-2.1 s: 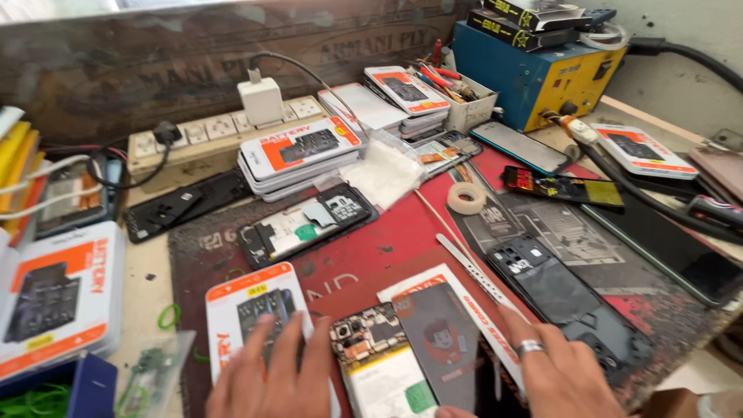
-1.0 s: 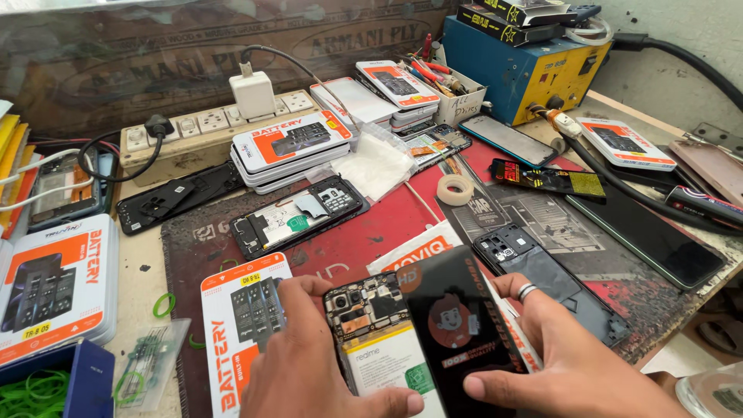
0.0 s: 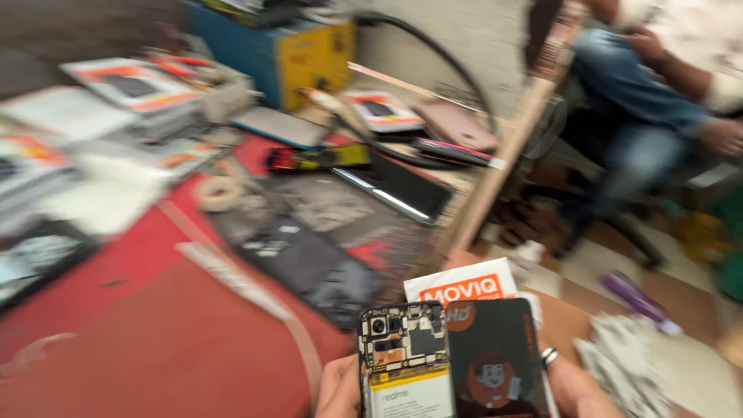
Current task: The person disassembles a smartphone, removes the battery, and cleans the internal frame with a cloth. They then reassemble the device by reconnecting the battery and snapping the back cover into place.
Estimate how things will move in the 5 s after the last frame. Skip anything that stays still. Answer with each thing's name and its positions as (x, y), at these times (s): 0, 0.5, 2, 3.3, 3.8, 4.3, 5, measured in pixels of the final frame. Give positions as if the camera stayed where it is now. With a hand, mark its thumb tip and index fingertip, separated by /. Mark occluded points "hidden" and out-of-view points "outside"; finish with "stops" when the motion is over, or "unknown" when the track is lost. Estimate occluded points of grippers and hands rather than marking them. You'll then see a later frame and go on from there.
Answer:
opened smartphone with exposed battery: (406, 383) (454, 385) (566, 396) outside outside outside outside
black MOVIQ replacement screen: (496, 372) (517, 392) outside stops
white and orange MOVIQ packet: (462, 287) (498, 334) outside stops
left hand: (409, 384)/(395, 330) (468, 402)/(468, 358) (578, 391)/(558, 347) outside outside outside outside
right hand: (480, 389)/(485, 316) outside/(508, 372) (597, 381)/(598, 373) outside outside outside outside

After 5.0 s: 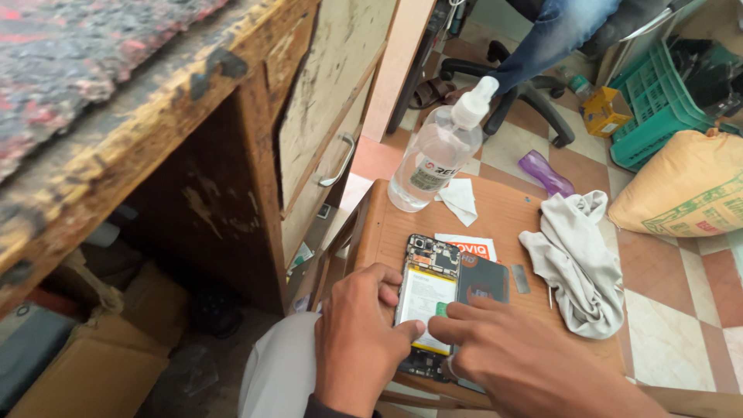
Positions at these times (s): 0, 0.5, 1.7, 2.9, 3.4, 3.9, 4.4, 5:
opened smartphone with exposed battery: (426, 307) (430, 309) (434, 308) (428, 310) (457, 308) (438, 295) (455, 314) (459, 306)
black MOVIQ replacement screen: (482, 296) (482, 296) (482, 296) (497, 319) (533, 326) stops
left hand: (425, 328)/(396, 283) (424, 335)/(401, 289) (426, 331)/(404, 285) (420, 325)/(396, 287) (488, 326)/(431, 280) (470, 320)/(409, 255) (495, 325)/(455, 266) (509, 317)/(464, 256)
right hand: (477, 374)/(471, 373) (489, 392)/(504, 378) (481, 363)/(492, 364) (517, 407)/(499, 369) (567, 407)/(569, 399) (574, 326)/(563, 294) (518, 302)/(506, 301) (489, 387)/(480, 351)

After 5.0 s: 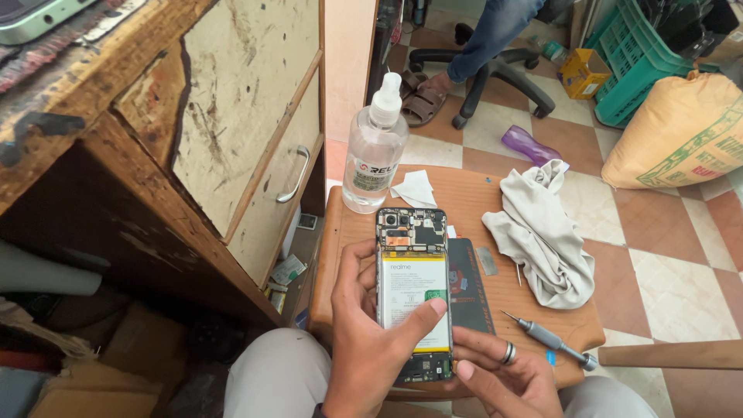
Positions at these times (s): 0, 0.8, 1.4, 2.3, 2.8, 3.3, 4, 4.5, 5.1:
opened smartphone with exposed battery: (414, 295) (414, 289) (421, 291) (422, 311) (469, 342) (468, 348) (424, 315) (388, 330) (402, 342)
left hand: (443, 300)/(398, 248) (444, 297)/(396, 243) (452, 304)/(408, 247) (453, 323)/(418, 260) (489, 383)/(468, 297) (486, 389)/(465, 297) (432, 308)/(415, 261) (362, 271)/(408, 265) (412, 288)/(421, 279)
right hand: (464, 367)/(453, 333) (452, 367)/(448, 326) (459, 364)/(454, 329) (464, 367)/(460, 342) (515, 332)/(503, 315) (507, 330)/(496, 320) (462, 350)/(451, 348) unknown

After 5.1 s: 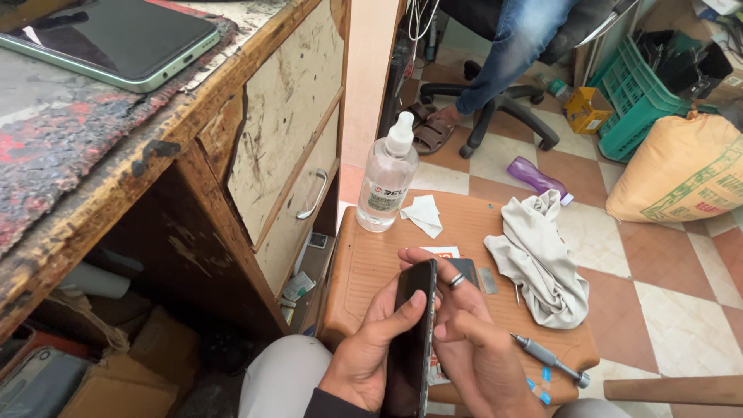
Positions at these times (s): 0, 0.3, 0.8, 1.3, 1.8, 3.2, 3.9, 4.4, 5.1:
left hand: (421, 294)/(429, 287) (424, 301)/(432, 293) (423, 306)/(443, 282) (425, 306)/(441, 278) (426, 305)/(440, 282) (417, 318)/(427, 301) (420, 321)/(431, 291) (417, 320)/(437, 283) (418, 320)/(438, 282)
right hand: (445, 332)/(410, 254) (446, 347)/(416, 263) (446, 354)/(418, 267) (444, 355)/(420, 270) (442, 356)/(418, 269) (437, 368)/(412, 272) (438, 374)/(413, 272) (442, 369)/(413, 274) (443, 368)/(411, 274)

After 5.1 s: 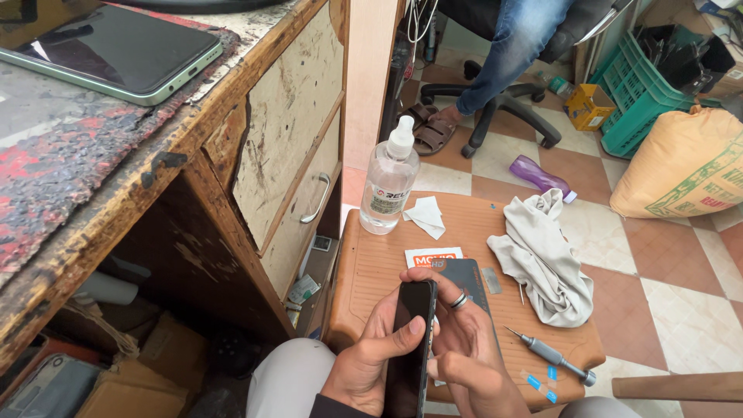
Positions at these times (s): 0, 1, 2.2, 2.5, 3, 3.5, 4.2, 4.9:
left hand: (420, 321)/(440, 283) (419, 320)/(436, 290) (419, 320)/(424, 309) (422, 319)/(430, 305) (421, 321)/(427, 311) (422, 321)/(427, 311) (421, 317)/(432, 297) (422, 319)/(427, 309)

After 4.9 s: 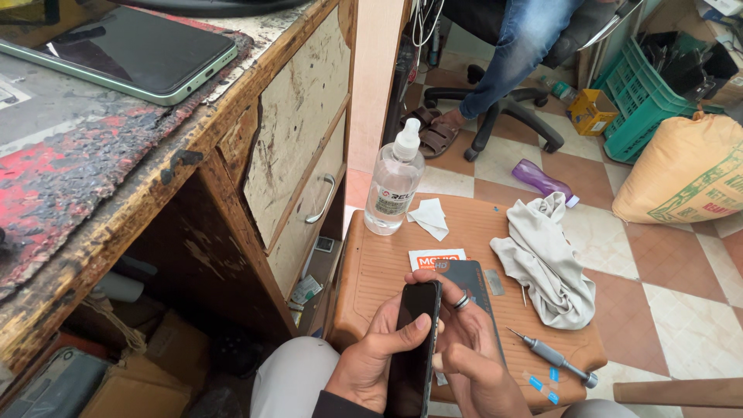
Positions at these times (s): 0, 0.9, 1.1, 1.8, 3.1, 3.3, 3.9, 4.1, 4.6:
left hand: (425, 319)/(430, 309) (420, 323)/(434, 296) (426, 318)/(436, 299) (425, 317)/(430, 305) (424, 317)/(432, 305) (426, 316)/(431, 306) (425, 318)/(441, 290) (423, 320)/(441, 290) (431, 323)/(438, 306)

